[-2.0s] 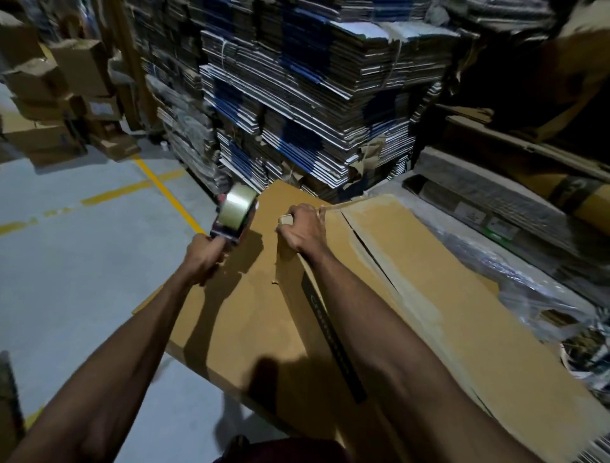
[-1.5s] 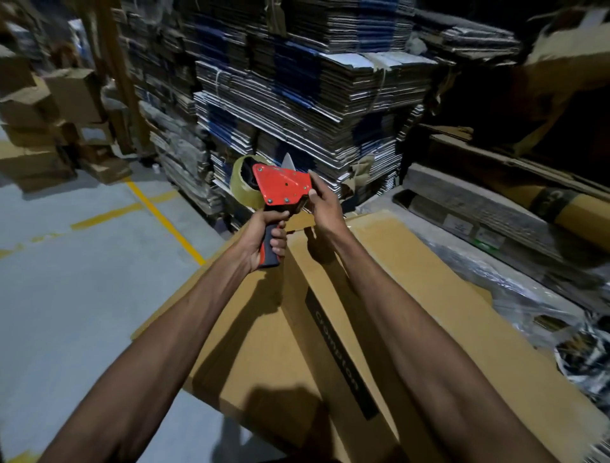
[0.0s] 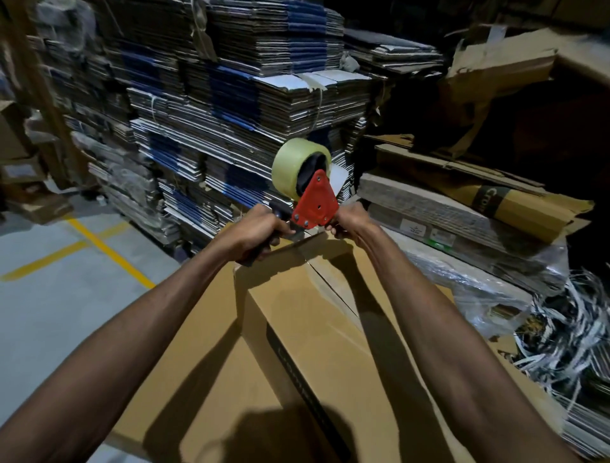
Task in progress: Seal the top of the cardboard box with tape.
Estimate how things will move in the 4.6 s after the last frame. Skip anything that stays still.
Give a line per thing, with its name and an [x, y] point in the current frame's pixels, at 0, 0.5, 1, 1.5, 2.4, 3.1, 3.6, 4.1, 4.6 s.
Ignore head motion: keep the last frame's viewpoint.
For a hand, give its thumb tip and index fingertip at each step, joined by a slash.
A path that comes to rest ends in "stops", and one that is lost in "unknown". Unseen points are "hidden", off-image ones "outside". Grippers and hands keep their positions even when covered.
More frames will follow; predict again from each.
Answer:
red tape dispenser with clear tape roll: [305, 196] [283, 217] [289, 221] [287, 224] [276, 229] [214, 251] [214, 257] [212, 271] [202, 280]
left hand: [290, 231]/[288, 236] [263, 246]/[255, 248] [272, 249]/[266, 251] [269, 251]/[264, 250] [255, 247]/[244, 251] [178, 277]/[170, 282] [168, 285]/[164, 284] [171, 302]/[157, 302] [171, 306]/[167, 306]
right hand: [336, 221]/[328, 225] [346, 214]/[352, 219] [349, 219]/[353, 224] [346, 228]/[348, 232] [329, 224]/[341, 232] [329, 226]/[347, 231] [328, 230]/[341, 231] [330, 232]/[340, 231] [180, 264]/[238, 248]

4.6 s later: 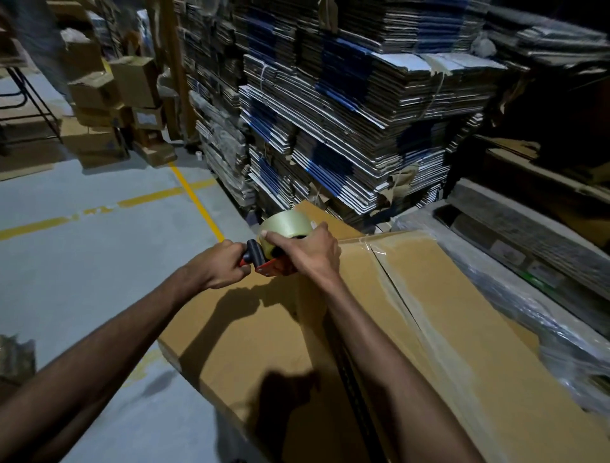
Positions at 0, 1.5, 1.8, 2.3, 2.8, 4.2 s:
red tape dispenser with clear tape roll: [274, 248] [257, 281] stops
brown cardboard box with black label: [424, 344] [424, 344] [427, 344] [416, 337] [409, 333] [411, 329]
left hand: [244, 265]/[241, 264] [323, 241]/[321, 244] [345, 229]/[345, 232] [363, 223]/[361, 232] [373, 222]/[369, 230] [410, 229]/[378, 231]
right hand: [264, 230]/[316, 228] [333, 243]/[331, 240] [371, 237]/[368, 238] [447, 239]/[442, 250] [454, 236]/[447, 248] [427, 230]/[436, 245]

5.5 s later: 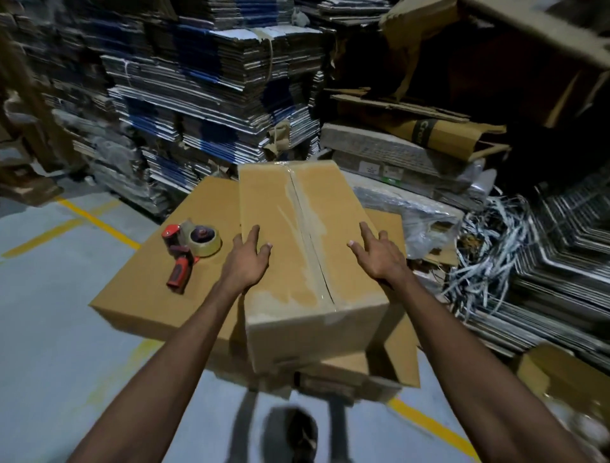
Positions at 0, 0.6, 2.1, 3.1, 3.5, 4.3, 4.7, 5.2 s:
red tape dispenser with clear tape roll: [188, 250] [188, 250] [188, 250] [182, 231] [173, 193] [222, 135] [234, 129] [243, 125]
brown cardboard box with black label: [311, 253] [315, 275] [360, 242] [302, 232] stops
left hand: [268, 241]/[255, 225] [262, 318]/[241, 297] [246, 200]/[257, 212] [175, 235]/[175, 240] [177, 206]/[177, 207] [229, 152]/[221, 154] [235, 142]/[227, 145] [239, 142]/[232, 140]
right hand: [350, 240]/[363, 222] [378, 306]/[394, 286] [255, 241]/[260, 217] [206, 203]/[219, 186] [200, 207]/[215, 186] [260, 150]/[253, 146] [267, 137]/[264, 125] [267, 160]/[272, 152]

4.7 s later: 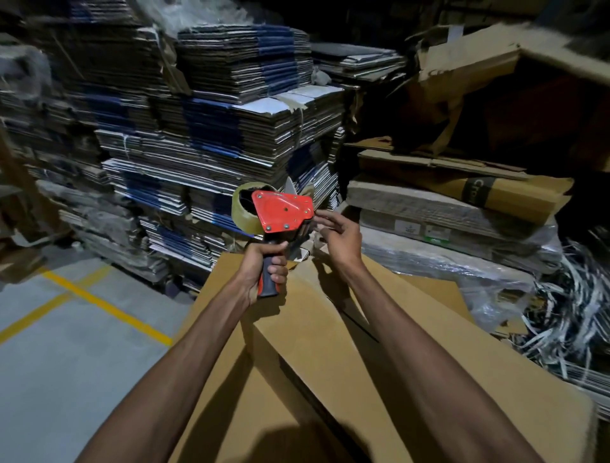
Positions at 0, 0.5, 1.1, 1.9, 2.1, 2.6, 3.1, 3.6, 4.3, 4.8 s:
red tape dispenser with clear tape roll: [274, 218] [280, 211] [297, 200] [303, 205] [298, 199] [283, 221] [294, 236] [295, 238] [291, 238] [282, 245]
left hand: [289, 247]/[279, 253] [292, 243]/[285, 244] [298, 239]/[294, 239] [285, 247]/[285, 247] [280, 244]/[282, 240] [268, 260]/[269, 252] [278, 276]/[275, 273] [278, 276]/[272, 274] [274, 273]/[272, 274] [258, 277]/[257, 280]
right hand: [321, 228]/[317, 214] [325, 259]/[331, 247] [327, 242]/[322, 244] [340, 224]/[338, 233] [339, 211]/[332, 221] [349, 205]/[356, 207] [349, 227]/[355, 233] [343, 241]/[350, 244] [321, 239]/[344, 249] [324, 242]/[343, 252]

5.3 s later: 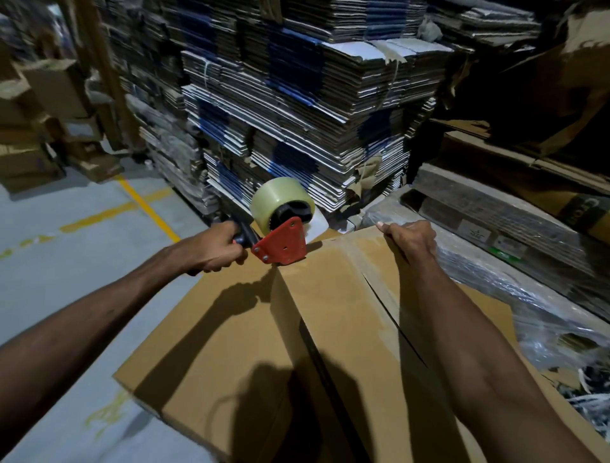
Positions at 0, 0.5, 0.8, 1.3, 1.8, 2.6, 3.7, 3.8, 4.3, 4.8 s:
red tape dispenser with clear tape roll: [279, 227] [263, 235] [251, 236] [246, 243] [246, 245] [253, 242] [234, 301] [233, 304] [239, 309] [239, 309]
left hand: [244, 256]/[236, 251] [222, 264]/[211, 259] [211, 267]/[202, 264] [203, 268]/[196, 270] [200, 266]/[196, 267] [207, 263]/[199, 263] [227, 340]/[219, 329] [224, 350]/[216, 345] [292, 252]/[290, 261] [306, 232]/[293, 250]
right hand: [377, 222]/[393, 238] [378, 223]/[395, 237] [381, 223]/[397, 237] [378, 223]/[394, 237] [378, 224]/[394, 237] [252, 216]/[290, 220] [277, 279]/[287, 247] [278, 278]/[288, 248] [293, 261]/[292, 249] [307, 246]/[306, 253]

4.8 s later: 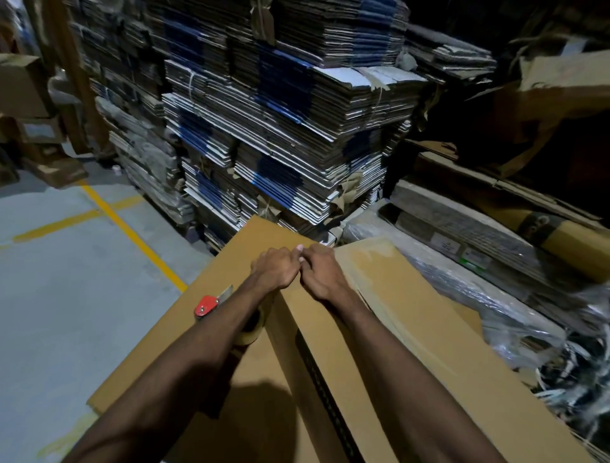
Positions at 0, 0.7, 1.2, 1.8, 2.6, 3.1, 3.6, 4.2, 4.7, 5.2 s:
left hand: [301, 245]/[287, 262] [308, 244]/[292, 263] [322, 248]/[291, 272] [323, 250]/[292, 274] [321, 252]/[288, 276] [324, 247]/[300, 264] [359, 299]/[365, 288] [397, 371]/[392, 346] [410, 401]/[402, 369] [429, 436]/[411, 400]
right hand: [302, 258]/[300, 264] [320, 245]/[331, 261] [329, 237]/[341, 258] [363, 236]/[360, 244] [371, 232]/[370, 245] [356, 267]/[362, 240] [407, 324]/[385, 309] [438, 381]/[424, 354] [410, 354]/[403, 324] [451, 414]/[431, 376]

